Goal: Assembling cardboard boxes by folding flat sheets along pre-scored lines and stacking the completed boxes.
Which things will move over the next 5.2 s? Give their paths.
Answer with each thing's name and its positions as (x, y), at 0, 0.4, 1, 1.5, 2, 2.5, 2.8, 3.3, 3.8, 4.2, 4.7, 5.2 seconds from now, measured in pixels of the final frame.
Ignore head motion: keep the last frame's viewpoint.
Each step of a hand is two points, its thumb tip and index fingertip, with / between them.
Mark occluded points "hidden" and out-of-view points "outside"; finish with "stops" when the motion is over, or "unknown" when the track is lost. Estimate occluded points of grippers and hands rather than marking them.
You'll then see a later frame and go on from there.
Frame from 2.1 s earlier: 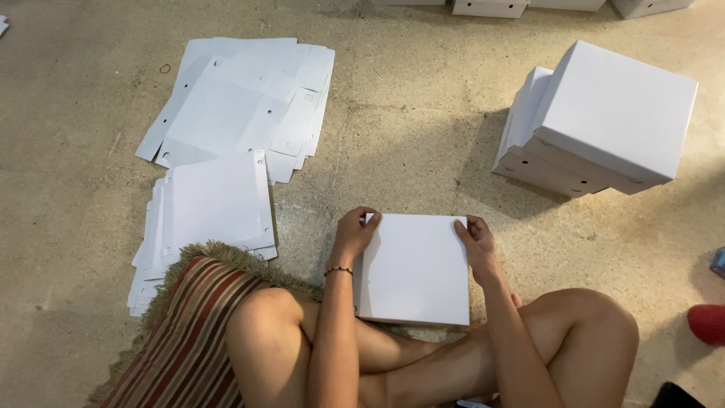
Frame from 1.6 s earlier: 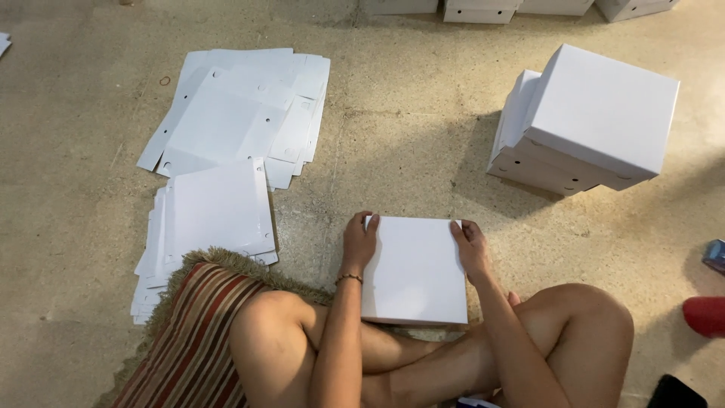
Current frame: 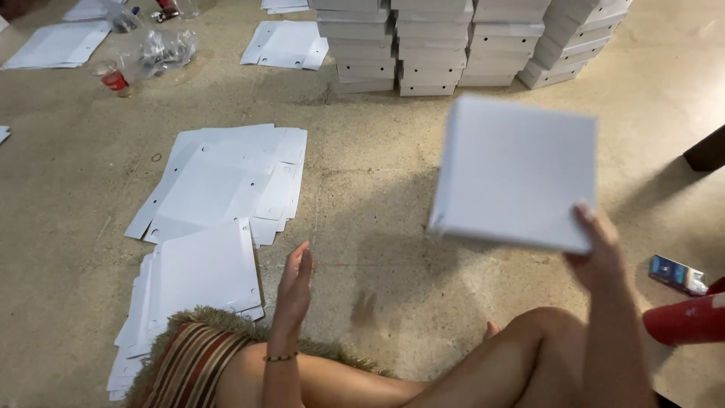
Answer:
closed white cardboard box: (518, 173) (541, 145) hidden hidden hidden (542, 177) stops
small cardboard lid sheet: (204, 272) (204, 272) (204, 272) (196, 274) (298, 252) (403, 255) (419, 249) (408, 244) (395, 235) (363, 235) stops
left hand: (305, 255)/(310, 244) (329, 294)/(313, 286) (277, 285)/(268, 275) (235, 277)/(221, 273) (252, 254)/(247, 249) (350, 292)/(355, 280) (382, 287)/(383, 286) (395, 292)/(390, 292) (400, 293)/(400, 291) (395, 294)/(393, 293) stops
right hand: (570, 223)/(573, 207) (584, 157)/(593, 165) (332, 225)/(337, 215) (239, 283)/(247, 279) (345, 266)/(340, 273) (435, 285)/(437, 287) (457, 284)/(484, 277) (412, 293)/(409, 298) (410, 294)/(405, 296) (403, 297)/(402, 296) stops

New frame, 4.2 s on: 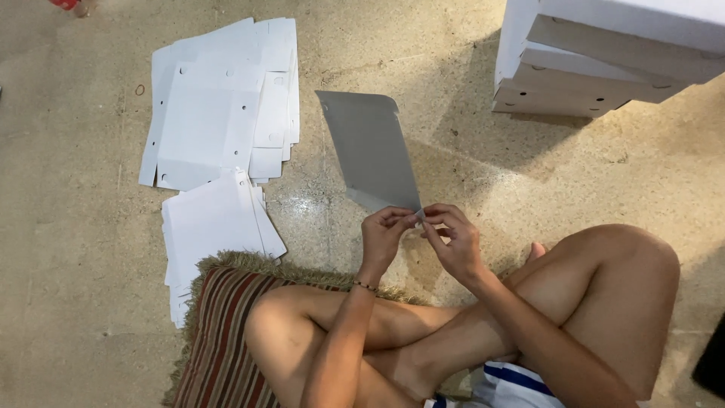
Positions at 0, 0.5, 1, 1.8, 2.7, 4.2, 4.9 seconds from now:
small cardboard lid sheet: (369, 153) (372, 154) (371, 153) (398, 191) (389, 235) (382, 237) (389, 238)
left hand: (415, 216)/(414, 214) (416, 218)/(414, 217) (418, 219)/(416, 218) (436, 249)/(430, 246) (429, 204)/(419, 196) (431, 215)/(427, 204) (440, 217)/(439, 212)
right hand: (424, 222)/(422, 220) (424, 224)/(421, 222) (424, 226)/(424, 224) (442, 204)/(450, 188) (433, 213)/(429, 209) (433, 209)/(434, 206) (446, 206)/(445, 203)

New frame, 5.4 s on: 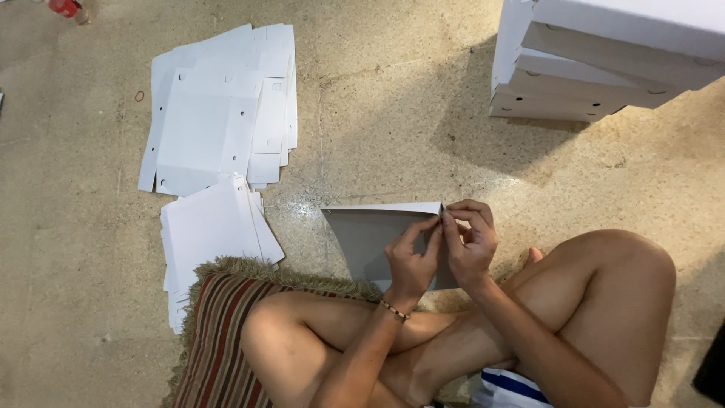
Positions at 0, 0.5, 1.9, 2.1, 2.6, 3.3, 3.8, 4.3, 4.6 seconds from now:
small cardboard lid sheet: (387, 245) (377, 236) (387, 201) (385, 191) (376, 197) (372, 189) (370, 190) (353, 196) (359, 200)
left hand: (439, 227)/(440, 219) (430, 227)/(440, 211) (428, 225)/(422, 198) (422, 223)/(424, 197) (427, 232)/(425, 220) (419, 233)/(415, 217) (422, 236)/(416, 226) (412, 227)/(403, 227) (416, 237)/(407, 228)
right hand: (447, 213)/(447, 211) (445, 235)/(452, 212) (441, 235)/(447, 193) (431, 240)/(430, 208) (443, 214)/(445, 210) (425, 227)/(423, 229) (424, 229)/(421, 232) (414, 245)/(406, 229) (425, 235)/(418, 234)

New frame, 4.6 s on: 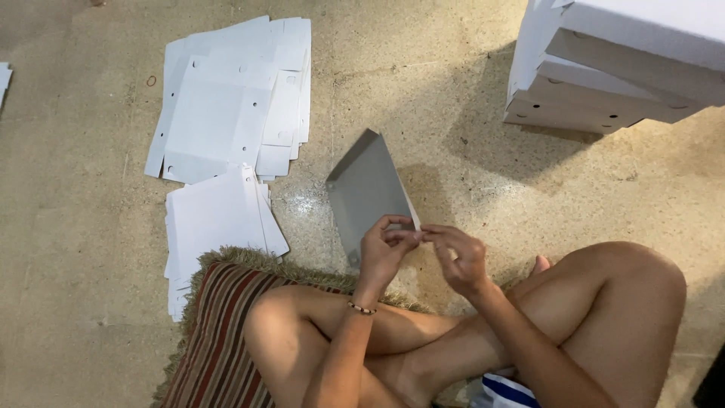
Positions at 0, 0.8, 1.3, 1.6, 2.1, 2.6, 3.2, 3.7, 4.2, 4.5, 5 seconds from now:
small cardboard lid sheet: (369, 196) (404, 247) (402, 246) (401, 244) (393, 239) (389, 238) (368, 199) (400, 149) (423, 81) stops
left hand: (424, 236)/(415, 227) (442, 208)/(425, 187) (429, 212)/(427, 201) (436, 213)/(437, 205) (438, 216)/(440, 208) (436, 218)/(440, 204) (419, 202)/(410, 209) (398, 242)/(386, 221) (229, 238)/(219, 225) (193, 230)/(188, 219) (203, 230)/(198, 220)
right hand: (433, 235)/(425, 234) (449, 220)/(447, 208) (451, 215)/(446, 207) (453, 210)/(449, 207) (448, 211)/(443, 206) (442, 218)/(439, 204) (417, 252)/(428, 212) (450, 188)/(445, 180) (307, 191)/(304, 189) (223, 152)/(259, 133) (239, 145)/(267, 122)

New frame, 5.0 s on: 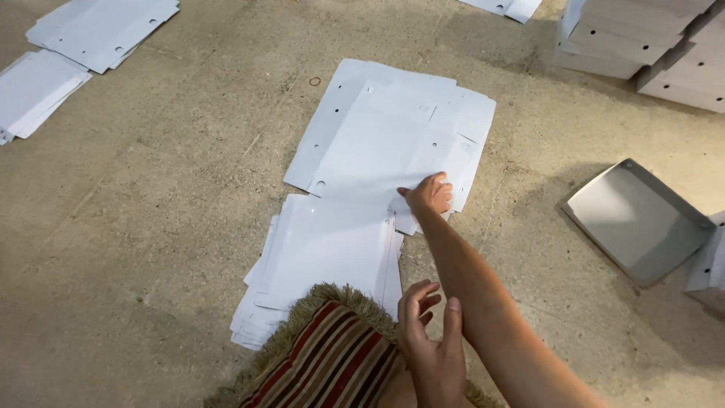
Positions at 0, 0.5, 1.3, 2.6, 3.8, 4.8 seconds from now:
large cardboard sheet with holes: (383, 153) (427, 152) (545, 226) outside (601, 301) (620, 299)
large cardboard sheet with holes: hidden hidden (485, 324) (358, 224) (422, 257) (422, 257)
left hand: (454, 306)/(442, 288) (455, 302)/(438, 288) (481, 312)/(416, 295) (368, 260)/(357, 271) (574, 392)/(579, 379) outside/(668, 393)
right hand: (398, 189)/(438, 182) (486, 166)/(503, 148) outside outside (683, 388)/(684, 380) outside

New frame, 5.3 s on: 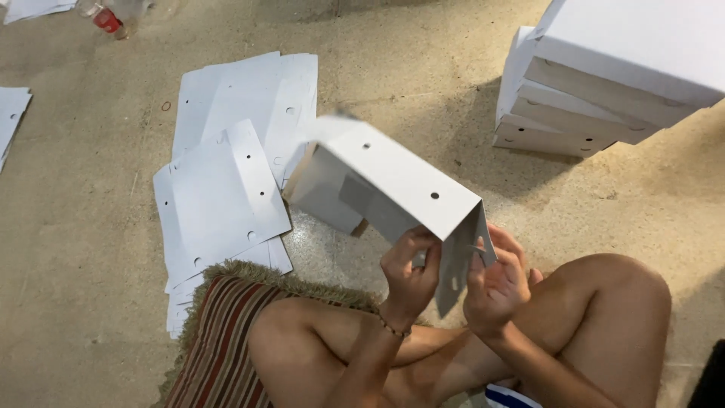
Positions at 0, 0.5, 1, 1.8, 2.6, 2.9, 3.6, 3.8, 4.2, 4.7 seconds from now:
large cardboard sheet with holes: (402, 204) (414, 220) (415, 226) (398, 247) (420, 210) (422, 199) (398, 197) (403, 197) (401, 198) (382, 203)
left hand: (439, 237)/(439, 244) (458, 262)/(456, 253) (461, 266)/(455, 256) (461, 266)/(454, 238) (464, 310)/(447, 268) (432, 262)/(412, 277) (434, 246)/(430, 244) (434, 245)/(430, 244) (437, 247)/(429, 244) (437, 239)/(428, 236)
right hand: (471, 253)/(478, 245) (474, 257)/(482, 264) (470, 256)/(478, 263) (474, 265)/(486, 244) (499, 203)/(512, 200) (483, 214)/(494, 212) (437, 256)/(437, 258) (442, 253)/(443, 258) (439, 256)/(443, 262) (429, 267)/(430, 252)

